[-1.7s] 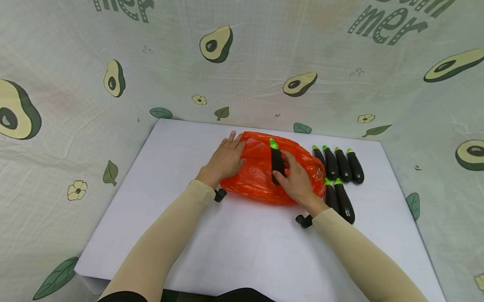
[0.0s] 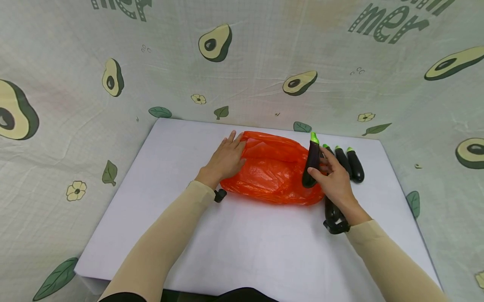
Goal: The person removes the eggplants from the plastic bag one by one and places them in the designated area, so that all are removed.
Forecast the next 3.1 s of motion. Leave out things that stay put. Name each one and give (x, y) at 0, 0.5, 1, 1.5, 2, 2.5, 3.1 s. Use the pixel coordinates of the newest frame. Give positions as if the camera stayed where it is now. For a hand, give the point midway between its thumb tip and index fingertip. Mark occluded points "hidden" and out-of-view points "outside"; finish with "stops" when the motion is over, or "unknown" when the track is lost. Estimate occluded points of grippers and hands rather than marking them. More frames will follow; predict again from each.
dark purple eggplant with green stem: (312, 161) (330, 161) (352, 167) (365, 186) (363, 201) stops
right hand: (320, 157) (337, 157) (360, 163) (372, 181) (370, 196) stops

